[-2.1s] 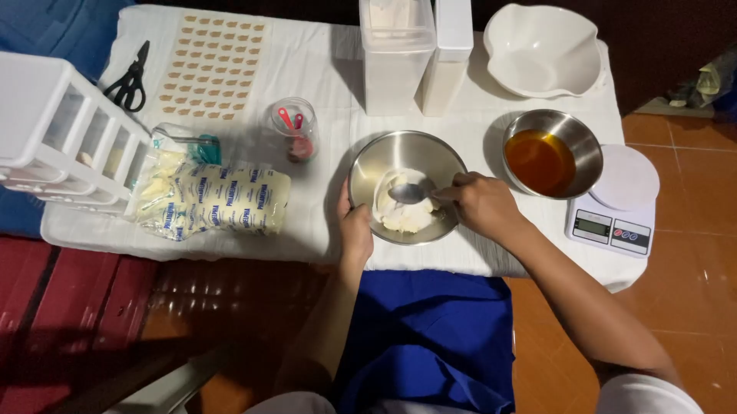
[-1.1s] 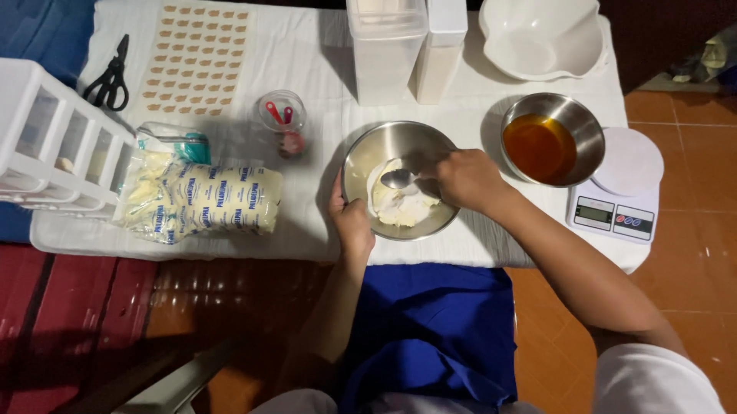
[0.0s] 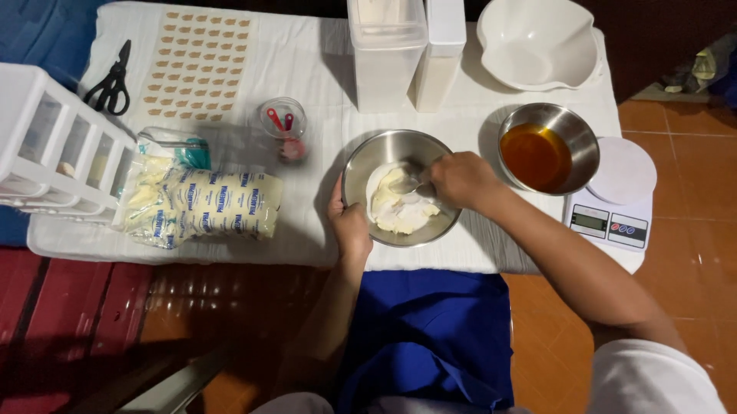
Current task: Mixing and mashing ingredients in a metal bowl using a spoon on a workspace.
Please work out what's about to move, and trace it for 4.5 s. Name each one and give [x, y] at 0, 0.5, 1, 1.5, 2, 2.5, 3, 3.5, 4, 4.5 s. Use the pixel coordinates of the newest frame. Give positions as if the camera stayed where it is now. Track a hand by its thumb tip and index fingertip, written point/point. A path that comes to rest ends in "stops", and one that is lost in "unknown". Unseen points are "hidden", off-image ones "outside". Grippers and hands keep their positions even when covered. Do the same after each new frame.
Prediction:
large steel mixing bowl: [402, 187] [403, 187] [403, 188] [401, 187] [401, 187] [410, 191] [408, 197] [409, 196] [420, 206] [419, 203]
metal spoon: [423, 183] [432, 189] [429, 167] [416, 177] [422, 185] [439, 192] [437, 185] [433, 200] [426, 195] [426, 176]
left hand: [362, 207]/[342, 170] [360, 204]/[342, 166] [361, 204]/[346, 164] [359, 204]/[344, 167] [362, 207]/[342, 169] [364, 208]/[350, 168] [363, 217]/[346, 173] [365, 220]/[347, 175] [374, 225]/[358, 180] [371, 224]/[355, 179]
right hand: [437, 184]/[441, 190] [450, 175]/[444, 183] [447, 158]/[441, 167] [422, 177]/[435, 185] [442, 196]/[449, 203] [463, 180]/[452, 188] [458, 170]/[457, 187] [451, 212]/[451, 200] [474, 131]/[471, 169] [456, 116]/[452, 150]

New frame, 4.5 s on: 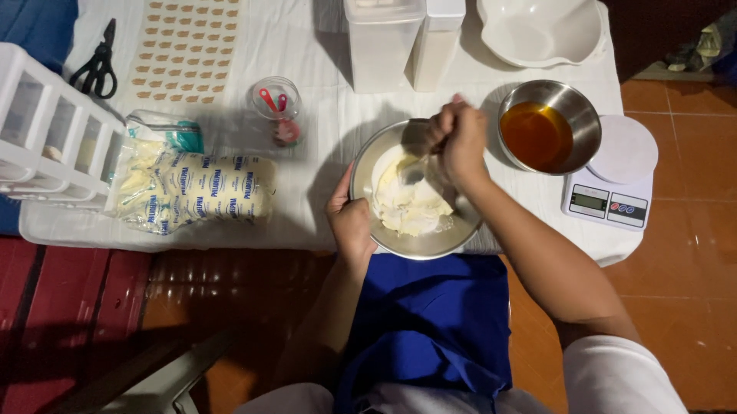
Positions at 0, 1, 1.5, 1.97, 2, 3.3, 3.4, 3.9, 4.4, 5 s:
metal spoon: [426, 160] [449, 174] [450, 158] [445, 166] [446, 163] [430, 163] [432, 159] [442, 173] [459, 175] [472, 134]
right hand: [457, 97]/[453, 133] [482, 109]/[478, 152] [515, 96]/[504, 135] [487, 108]/[474, 148] [490, 106]/[476, 147] [468, 103]/[457, 141] [477, 100]/[465, 136] [479, 109]/[474, 147] [522, 111]/[510, 151] [558, 119]/[521, 150]

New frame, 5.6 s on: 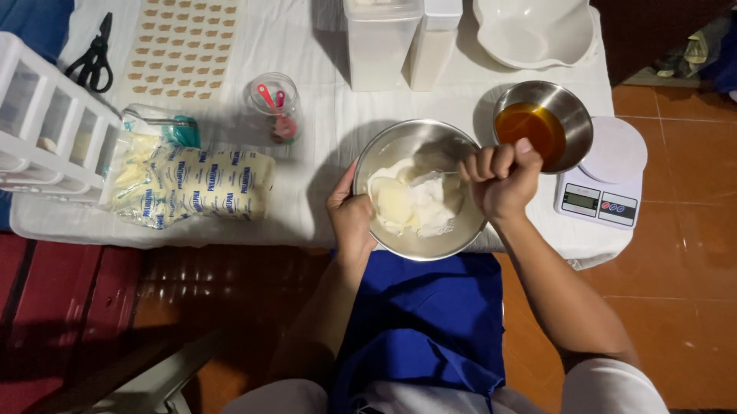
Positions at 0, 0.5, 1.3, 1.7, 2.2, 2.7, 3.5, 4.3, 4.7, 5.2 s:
large steel mixing bowl: [420, 190] [415, 184] [421, 187] [408, 181] [413, 182] [409, 184] [417, 190] [412, 187] stops
metal spoon: [454, 174] [425, 183] [449, 147] [445, 169] [453, 151] [460, 162] [437, 187] [425, 202] [439, 191] [428, 205]
left hand: [372, 208]/[355, 162] [366, 203]/[350, 156] [369, 204]/[354, 159] [361, 201]/[341, 156] [363, 202]/[345, 158] [358, 199]/[344, 152] [366, 205]/[355, 155] [366, 208]/[349, 156] stops
right hand: [527, 143]/[507, 180] [467, 146]/[463, 181] [506, 104]/[489, 144] [514, 113]/[484, 154] [461, 101]/[455, 138] [486, 154]/[479, 158] [456, 178]/[445, 182] [445, 221]/[454, 226] [469, 199]/[451, 195] [452, 216]/[457, 223]

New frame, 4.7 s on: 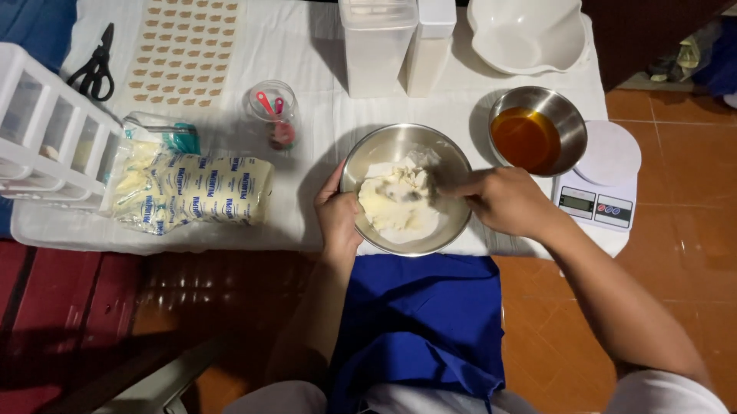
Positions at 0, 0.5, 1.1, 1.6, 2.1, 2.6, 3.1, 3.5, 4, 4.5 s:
metal spoon: [435, 193] [425, 208] [433, 184] [448, 193] [420, 188] [449, 183] [430, 203] [441, 180] [443, 199] [434, 216]
left hand: [362, 212]/[345, 163] [362, 208]/[343, 159] [367, 207]/[341, 164] [362, 209]/[348, 167] [369, 212]/[355, 162] [364, 210]/[348, 164] [364, 200]/[350, 157] [362, 204]/[349, 158] [353, 199]/[340, 157] [361, 206]/[349, 158]
right hand: [466, 201]/[447, 197] [450, 218]/[454, 224] [452, 203]/[446, 198] [476, 203]/[468, 206] [433, 200]/[424, 189] [473, 192]/[460, 187] [452, 208]/[440, 208] [467, 182]/[459, 188] [458, 202]/[446, 205] [464, 214]/[450, 221]

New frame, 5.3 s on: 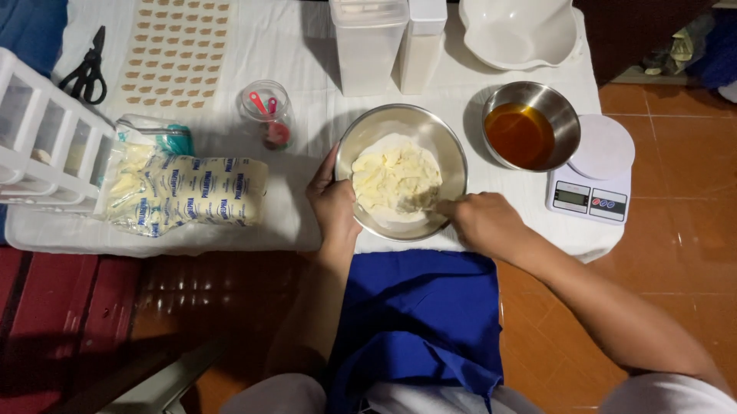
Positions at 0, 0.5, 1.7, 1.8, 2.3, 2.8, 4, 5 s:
metal spoon: [435, 205] [418, 185] [426, 218] [422, 218] [410, 202] [434, 192] [432, 207] [408, 209]
right hand: [465, 224]/[445, 216] [446, 200]/[434, 195] [447, 229]/[436, 234] [434, 225]/[425, 229] [423, 216]/[410, 212] [461, 202]/[445, 197] [451, 214]/[434, 215] [431, 213]/[419, 215]

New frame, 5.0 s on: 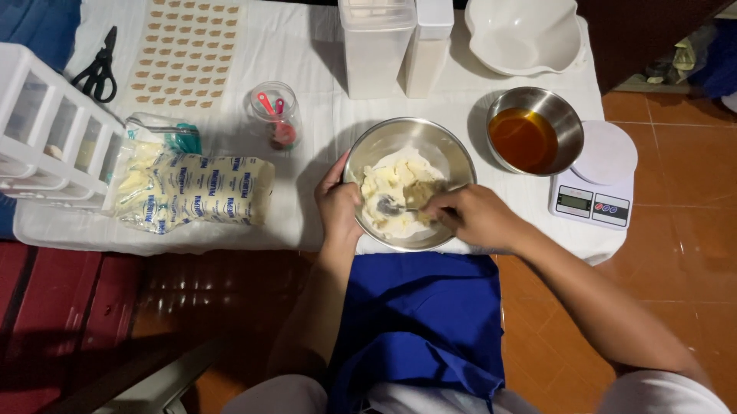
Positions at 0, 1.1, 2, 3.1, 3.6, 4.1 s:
metal spoon: [412, 209] [439, 193] [425, 226] [432, 195] [426, 218] [443, 180]
right hand: [434, 214]/[423, 216] [455, 206]/[459, 211] [445, 235]/[435, 233] [454, 201]/[441, 201] [451, 219]/[447, 227] [465, 182]/[474, 192]

